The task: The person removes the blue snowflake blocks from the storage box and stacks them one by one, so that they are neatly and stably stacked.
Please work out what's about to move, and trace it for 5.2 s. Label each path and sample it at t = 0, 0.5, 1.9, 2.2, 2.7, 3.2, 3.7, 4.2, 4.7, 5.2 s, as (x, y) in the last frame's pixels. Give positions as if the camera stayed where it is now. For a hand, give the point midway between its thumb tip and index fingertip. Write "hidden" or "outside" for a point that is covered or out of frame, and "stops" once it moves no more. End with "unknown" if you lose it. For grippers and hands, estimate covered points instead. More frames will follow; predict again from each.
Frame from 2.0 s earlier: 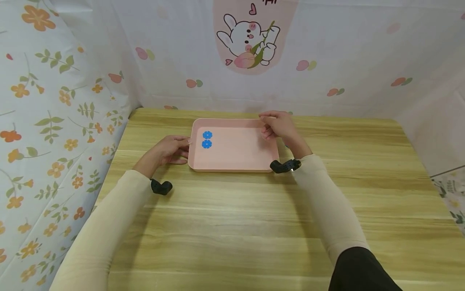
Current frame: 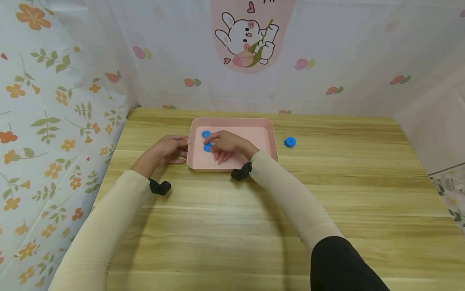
blue snowflake block: (208, 147) (211, 149) (240, 135) (252, 130) (269, 130) (286, 129) (295, 135) (290, 138) stops
right hand: (208, 147) (212, 150) (239, 137) (251, 132) (270, 127) (286, 128) (295, 134) (292, 136) (294, 136) (297, 124)

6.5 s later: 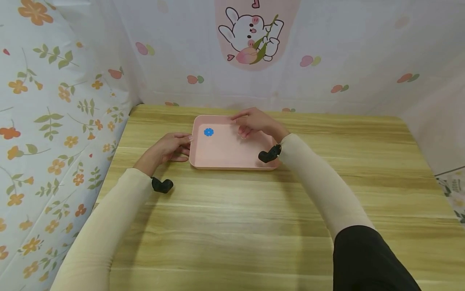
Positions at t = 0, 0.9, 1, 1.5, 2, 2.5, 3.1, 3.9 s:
blue snowflake block: (209, 132) (209, 132) (209, 132) (209, 132) (212, 134) (214, 132) (219, 132) (246, 126)
right hand: (235, 120) (214, 127) (213, 128) (210, 130) (213, 135) (216, 136) (219, 133) (246, 123)

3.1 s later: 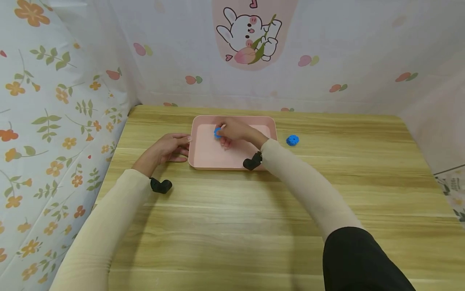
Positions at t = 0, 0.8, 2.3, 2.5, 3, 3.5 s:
blue snowflake block: (218, 133) (245, 126) (293, 132) (294, 135) (293, 137) (293, 139)
right hand: (218, 133) (245, 123) (296, 127) (297, 130) (297, 134) (297, 135)

